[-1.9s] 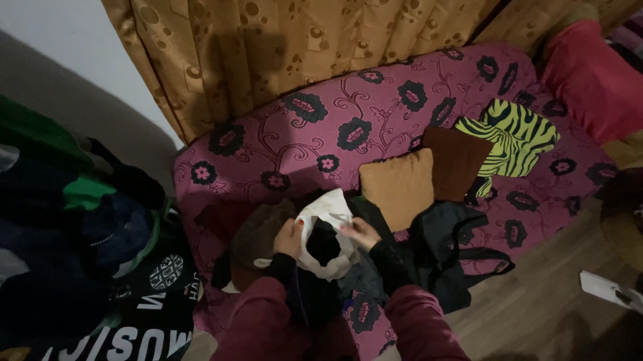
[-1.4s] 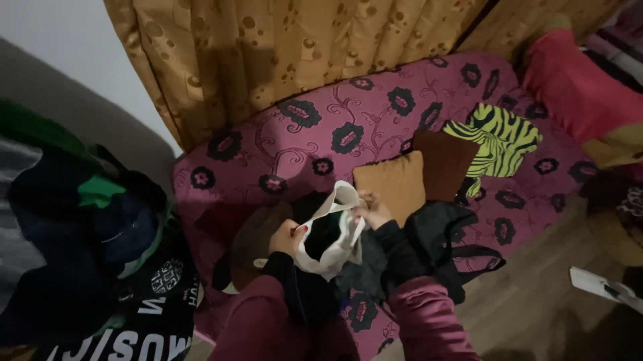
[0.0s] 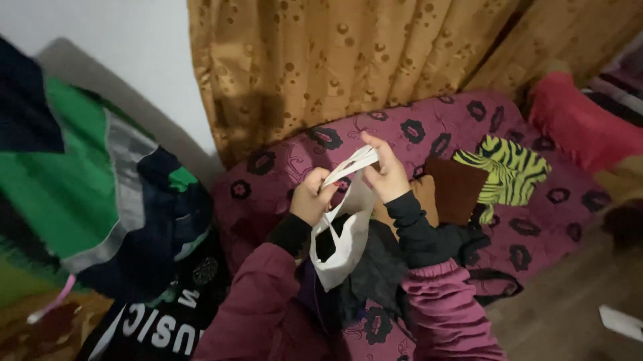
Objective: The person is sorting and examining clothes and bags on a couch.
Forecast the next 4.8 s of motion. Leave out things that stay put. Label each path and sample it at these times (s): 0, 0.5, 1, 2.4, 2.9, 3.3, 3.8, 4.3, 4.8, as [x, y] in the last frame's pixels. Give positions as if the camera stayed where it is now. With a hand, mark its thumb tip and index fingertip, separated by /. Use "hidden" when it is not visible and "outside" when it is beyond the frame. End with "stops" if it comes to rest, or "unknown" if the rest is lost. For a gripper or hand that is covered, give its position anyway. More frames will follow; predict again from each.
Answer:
white tote bag: [340, 239] [297, 295] outside outside [128, 356] [164, 356] outside [168, 358] [177, 357]
left hand: [336, 185]/[334, 185] [306, 211]/[310, 210] [194, 285]/[190, 279] [28, 346]/[27, 332] [100, 290]/[96, 281] [125, 294]/[124, 292] [92, 308]/[119, 299] [128, 315]/[136, 296] [163, 319]/[144, 301]
right hand: [366, 166]/[364, 137] [342, 179]/[336, 173] [223, 268]/[224, 260] outside/[66, 351] [122, 314]/[123, 307] [149, 311]/[151, 308] [156, 314]/[155, 311] [169, 308]/[168, 296] [171, 317]/[173, 293]

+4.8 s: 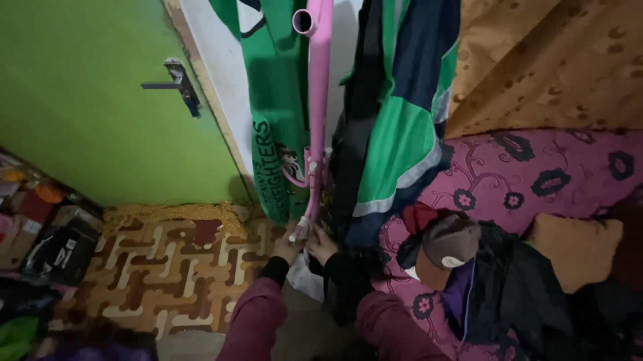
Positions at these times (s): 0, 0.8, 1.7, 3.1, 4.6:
white tote bag: [305, 275] [300, 257] [327, 203] stops
purple jacket with cream sleeves: [455, 299] [455, 299] [455, 299] [439, 281] [535, 278]
black drawstring bag: [510, 291] [510, 291] [510, 291] [510, 291] [556, 296]
left hand: [306, 239]/[294, 217] [324, 249]/[321, 243] [380, 263]/[378, 254] [420, 301]/[413, 283] [535, 260]/[541, 260]
right hand: [306, 240]/[311, 220] [319, 243]/[322, 226] [391, 256]/[389, 249] [401, 317]/[408, 305] [503, 274]/[543, 264]

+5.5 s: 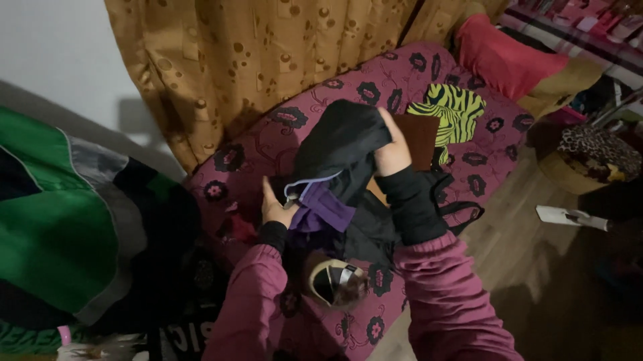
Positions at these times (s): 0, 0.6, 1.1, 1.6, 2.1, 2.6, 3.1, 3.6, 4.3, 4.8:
purple jacket with cream sleeves: [316, 213] [309, 185] [318, 197] [300, 234] [298, 228] [310, 225] [299, 222] [309, 246] [306, 247] [303, 249]
black drawstring bag: [344, 155] [409, 173] [388, 234] [336, 234] stops
left hand: [297, 203]/[266, 179] [247, 102]/[246, 100] [290, 117]/[293, 119] [292, 172]/[299, 179] [273, 178]/[279, 187] [295, 192]/[284, 198] [306, 207]/[298, 206] [296, 205]/[301, 203] [284, 198]/[290, 196] [279, 207]/[267, 206]
right hand: [369, 136]/[371, 107] [445, 115]/[439, 111] [400, 154]/[402, 154] [333, 196]/[338, 184] [329, 198]/[324, 189] [336, 178]/[331, 168] [326, 182]/[324, 175] [330, 190]/[335, 188] [319, 218]/[324, 210] [328, 194]/[319, 193]

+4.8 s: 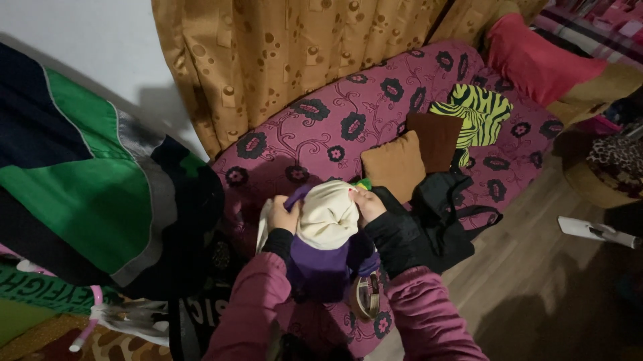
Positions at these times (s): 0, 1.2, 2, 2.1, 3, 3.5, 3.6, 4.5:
left hand: [300, 199]/[288, 197] [313, 201]/[313, 203] [346, 215]/[341, 210] [354, 222]/[352, 219] [324, 212]/[329, 208] [322, 205]/[326, 203] [321, 203]/[325, 201] [310, 203]/[315, 204]
right hand: [350, 191]/[341, 189] [358, 199]/[365, 192] [346, 187]/[344, 191] [347, 187]/[345, 191] [357, 187]/[355, 188] [359, 192]/[362, 193] [354, 193]/[358, 194] [336, 218]/[333, 220]

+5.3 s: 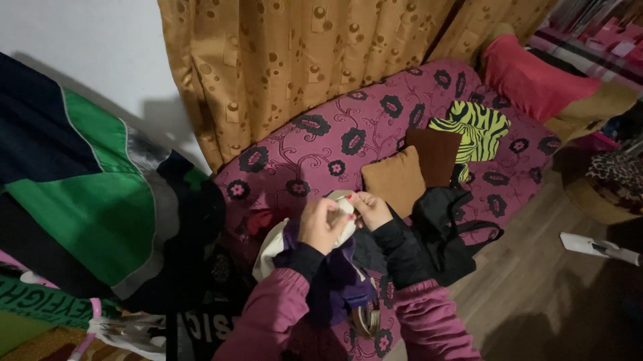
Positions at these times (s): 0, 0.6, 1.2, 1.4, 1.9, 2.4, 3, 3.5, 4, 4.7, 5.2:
left hand: [344, 215]/[332, 208] [320, 213]/[325, 208] [314, 210]/[317, 204] [315, 212]/[319, 203] [324, 216]/[325, 214] [320, 218]/[309, 212] [330, 226]/[329, 214] [324, 220]/[321, 218] [321, 219]/[319, 219] [340, 231]/[338, 228] [339, 224]/[320, 220]
right hand: [353, 195]/[348, 204] [338, 222]/[346, 209] [346, 213]/[345, 211] [343, 219]/[344, 214] [348, 217]/[339, 211] [349, 208]/[335, 208] [347, 211]/[338, 209] [355, 208]/[347, 209] [353, 214]/[355, 215] [350, 225]/[352, 213] [351, 217]/[351, 215]

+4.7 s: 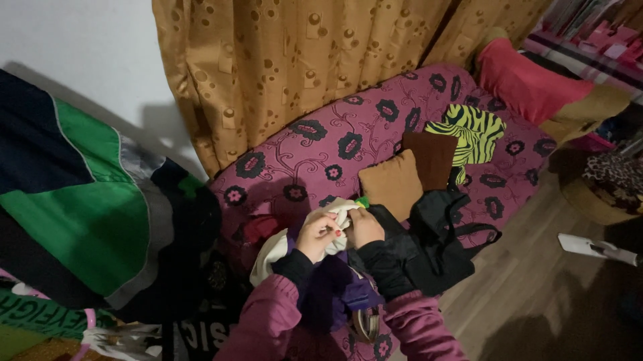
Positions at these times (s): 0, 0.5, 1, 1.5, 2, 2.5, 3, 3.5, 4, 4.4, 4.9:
left hand: [338, 233]/[337, 229] [338, 226]/[319, 221] [328, 242]/[315, 226] [318, 228]/[309, 216] [320, 219]/[317, 222] [313, 217]/[318, 219] [326, 223]/[324, 217] [319, 246]/[306, 240] [307, 245]/[302, 239] [314, 235]/[317, 233] [308, 223]/[318, 220]
right hand: [348, 226]/[350, 214] [350, 218]/[350, 217] [355, 210]/[349, 212] [353, 211]/[349, 213] [343, 218]/[336, 221] [349, 217]/[351, 214] [342, 225]/[343, 219] [357, 210]/[354, 211] [385, 197]/[386, 191] [378, 208]/[380, 197] [377, 219]/[383, 210]

